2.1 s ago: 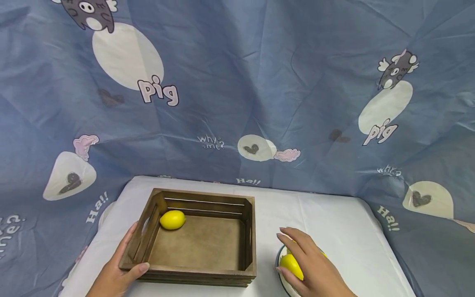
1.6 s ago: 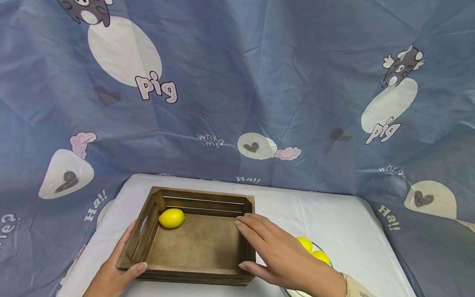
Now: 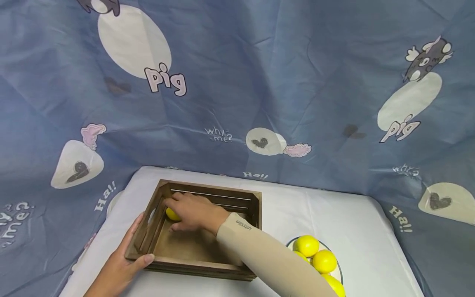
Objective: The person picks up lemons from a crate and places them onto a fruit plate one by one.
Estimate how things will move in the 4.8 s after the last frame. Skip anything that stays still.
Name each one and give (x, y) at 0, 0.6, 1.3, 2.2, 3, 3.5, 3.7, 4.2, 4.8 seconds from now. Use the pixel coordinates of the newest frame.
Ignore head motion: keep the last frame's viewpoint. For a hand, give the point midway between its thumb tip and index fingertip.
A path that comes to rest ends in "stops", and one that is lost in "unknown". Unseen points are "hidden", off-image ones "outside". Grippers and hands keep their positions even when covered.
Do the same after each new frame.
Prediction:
yellow lemon: (177, 213) (175, 218) (178, 223) (168, 223) (165, 220) (165, 222) (164, 225) (171, 240) (198, 254)
right hand: (162, 216) (168, 222) (174, 225) (160, 225) (157, 222) (157, 225) (156, 228) (163, 242) (190, 256)

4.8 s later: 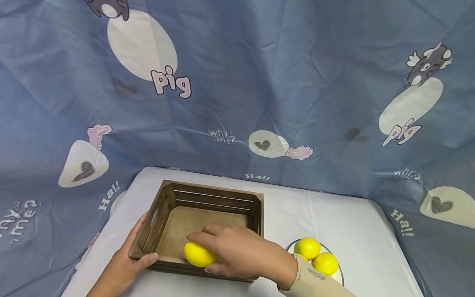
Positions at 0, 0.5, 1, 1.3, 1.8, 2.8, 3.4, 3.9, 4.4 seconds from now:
yellow lemon: (201, 253) (227, 258) (258, 269) (269, 276) (287, 286) (310, 292) stops
right hand: (193, 255) (218, 262) (247, 268) (258, 275) (273, 285) (301, 294) (300, 291) stops

